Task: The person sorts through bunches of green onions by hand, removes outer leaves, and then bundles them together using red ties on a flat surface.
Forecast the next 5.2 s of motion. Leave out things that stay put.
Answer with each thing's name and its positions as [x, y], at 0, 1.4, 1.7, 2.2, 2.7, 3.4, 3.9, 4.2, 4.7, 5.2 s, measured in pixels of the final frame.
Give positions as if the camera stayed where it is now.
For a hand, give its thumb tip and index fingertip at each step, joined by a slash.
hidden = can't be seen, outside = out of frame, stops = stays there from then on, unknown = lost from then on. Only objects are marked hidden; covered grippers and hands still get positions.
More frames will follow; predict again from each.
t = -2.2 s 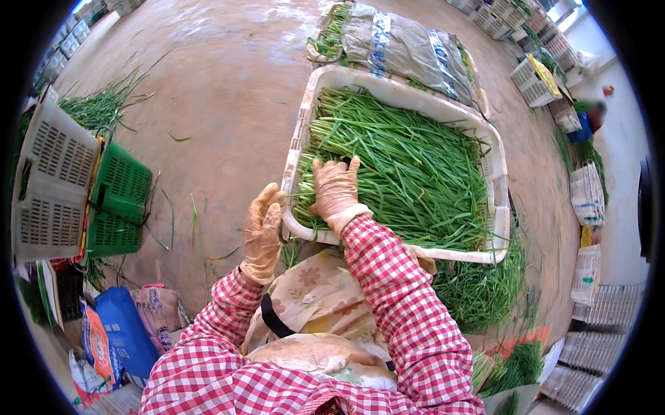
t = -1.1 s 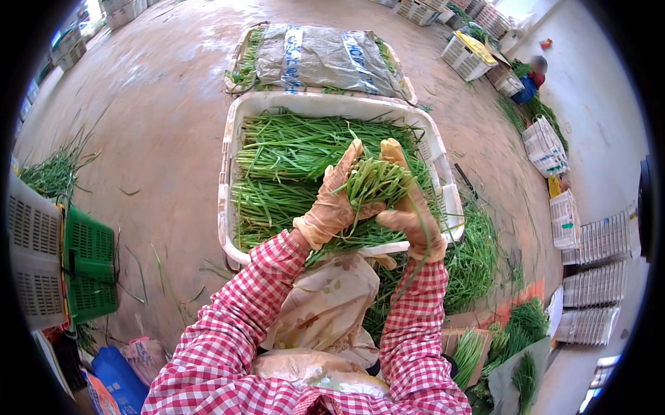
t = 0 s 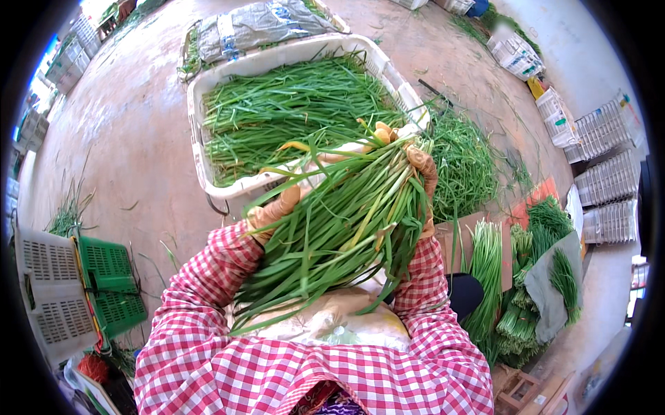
bunch of green onions: [332, 220] [338, 246] [339, 245] [335, 242] [331, 243] [355, 252] [340, 237] [324, 234] [328, 234] [324, 226]
handful of loose green leaves: hidden [439, 234] [447, 218] [506, 188] hidden hidden hidden hidden hidden hidden
left hand: [295, 182]/[347, 166] [300, 285]/[308, 257] [295, 285]/[304, 257] [295, 285]/[303, 256] [299, 282]/[304, 248] [306, 273]/[313, 245] [296, 275]/[304, 243] [284, 277]/[291, 241] [290, 275]/[286, 240] [290, 272]/[298, 247]
right hand: [416, 150]/[383, 129] [416, 233]/[418, 235] [423, 213]/[417, 213] [496, 165]/[489, 165] [428, 177]/[431, 155] [367, 203]/[360, 205] [522, 173]/[520, 185] [459, 202]/[468, 194] [433, 205]/[427, 200] [362, 220]/[373, 200]

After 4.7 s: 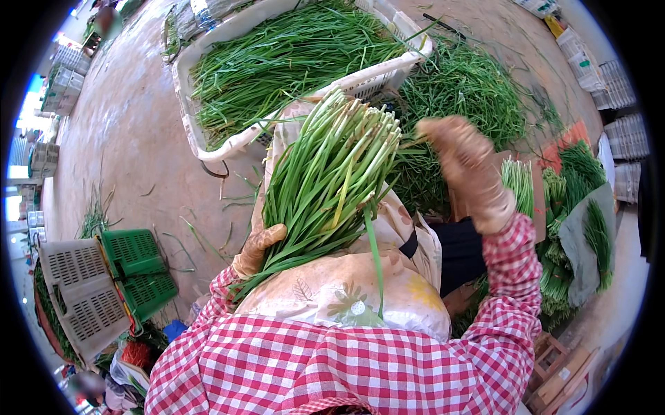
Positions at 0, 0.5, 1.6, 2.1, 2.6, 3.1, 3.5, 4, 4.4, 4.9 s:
bunch of green onions: [324, 182] [306, 172] [329, 183] [404, 152] [378, 167] [341, 168] [348, 173] [336, 169] [349, 174] [320, 164]
left hand: [284, 230]/[283, 193] [275, 227]/[289, 199] [272, 233]/[284, 190] [363, 229]/[381, 165] [315, 181]/[332, 152] [297, 228]/[309, 166] [292, 230]/[308, 182] [300, 227]/[310, 174] [311, 240]/[321, 191] [281, 225]/[294, 171]
right hand: [435, 135]/[427, 128] [349, 159]/[358, 134] [475, 162]/[480, 135] [400, 127]/[361, 111] [426, 132]/[395, 119] [387, 178]/[401, 142] [421, 133]/[425, 128] [366, 159]/[385, 117] [387, 113]/[394, 113] [425, 177]/[426, 163]

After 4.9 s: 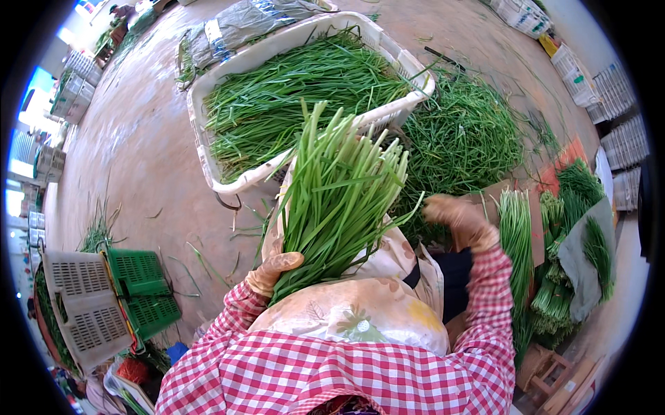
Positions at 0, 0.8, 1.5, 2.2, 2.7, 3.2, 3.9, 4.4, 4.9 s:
bunch of green onions: [332, 202] [338, 222] [330, 219] [325, 225] [335, 222] [323, 245] [331, 246] [319, 248] [376, 236]
smaller bunch of green onions: hidden hidden hidden hidden [320, 204] [170, 154] [253, 117] stops
left hand: [298, 259]/[308, 208] [390, 215]/[392, 139] [370, 176]/[383, 145] [358, 162]/[374, 159] [360, 154]/[359, 133] [96, 84]/[105, 83] [259, 142]/[266, 106] [315, 190]/[334, 175] [390, 186]/[415, 183]
right hand: [428, 211]/[429, 197] [383, 166]/[378, 152] [402, 171]/[393, 159] [381, 168]/[375, 153] [380, 165]/[372, 154] [388, 182]/[383, 155] [397, 182]/[385, 177] [373, 194]/[364, 182] [409, 183]/[400, 186]

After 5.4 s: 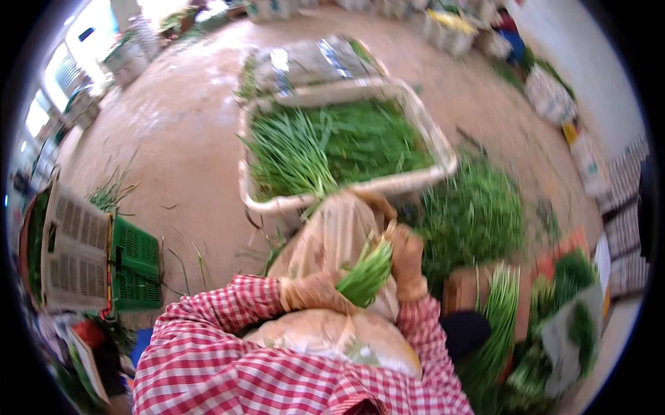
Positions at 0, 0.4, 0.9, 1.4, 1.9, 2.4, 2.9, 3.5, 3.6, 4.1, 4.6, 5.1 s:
bunch of green onions: [364, 278] [361, 277] [346, 268] [369, 265] [376, 268] [362, 267] [360, 262] [357, 259] [353, 267] [360, 262] [368, 264] [373, 269]
left hand: [355, 313]/[376, 287] [359, 294]/[376, 277] [343, 262]/[355, 263] [361, 247]/[372, 247] [347, 291]/[358, 268] [332, 267]/[346, 257] [331, 260]/[333, 239] [335, 262]/[348, 263] [334, 262]/[348, 267] [333, 263]/[347, 267] [334, 269]/[343, 266] [329, 268]/[342, 265]
right hand: [396, 229]/[389, 239] [427, 231]/[406, 215] [410, 306]/[387, 307] [423, 250]/[411, 240] [433, 269]/[444, 249] [472, 243]/[473, 239] [459, 254]/[452, 256] [351, 282]/[354, 291] [373, 310]/[375, 315] [411, 234]/[426, 216] [401, 252]/[416, 214] [524, 189]/[530, 177]

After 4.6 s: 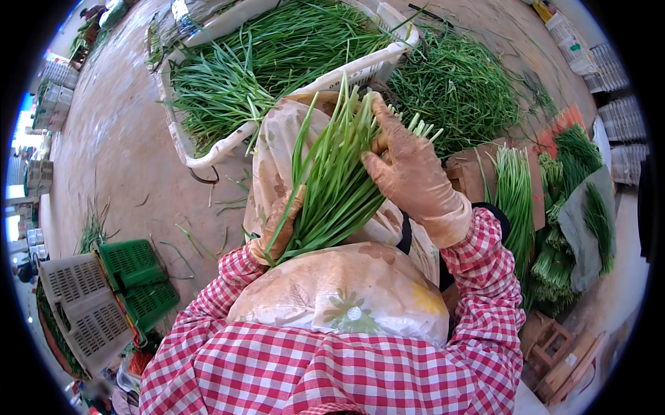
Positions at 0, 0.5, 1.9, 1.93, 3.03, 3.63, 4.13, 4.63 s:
bunch of green onions: [338, 176] [350, 178] [323, 176] [323, 177] [332, 179] stops
left hand: [303, 193]/[314, 184] [298, 193]/[314, 183] [308, 235]/[315, 181] [308, 235]/[314, 181] [289, 210]/[287, 186] [302, 226]/[301, 195] [305, 218]/[283, 174] [287, 209]/[299, 197]
right hand: [371, 151]/[377, 97] [516, 49]/[520, 36] [462, 108]/[435, 111] [445, 116]/[420, 119] [416, 112]/[417, 84] [341, 160]/[340, 120] [356, 132]/[348, 111] [438, 60]/[443, 60]

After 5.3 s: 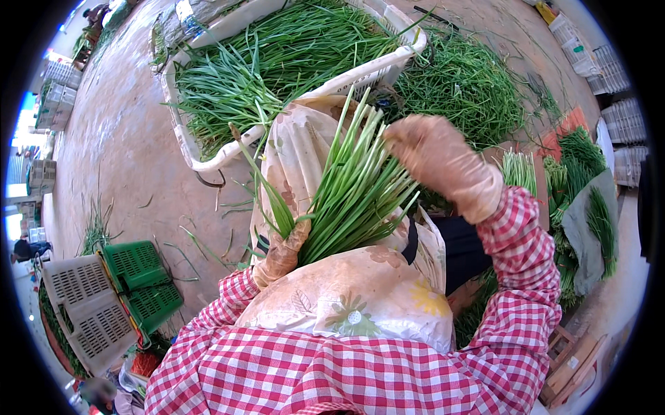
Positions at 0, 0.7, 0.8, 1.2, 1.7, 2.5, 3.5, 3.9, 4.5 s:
bunch of green onions: [355, 187] [349, 199] [357, 188] [362, 189] [359, 207] [328, 191] [326, 191] stops
left hand: [307, 222]/[314, 212] [316, 226]/[320, 210] [316, 225]/[323, 212] [321, 227]/[331, 210] [334, 245]/[341, 215] [302, 209]/[307, 185] [280, 212]/[308, 203] [288, 226]/[308, 205] [272, 222]/[304, 208]
right hand: [391, 139]/[391, 132] [348, 177]/[341, 189] [443, 115]/[423, 126] [411, 120]/[411, 114] [373, 167]/[377, 162] [382, 170]/[384, 144] [442, 166]/[436, 163] [340, 176]/[343, 143] [495, 77]/[493, 71]

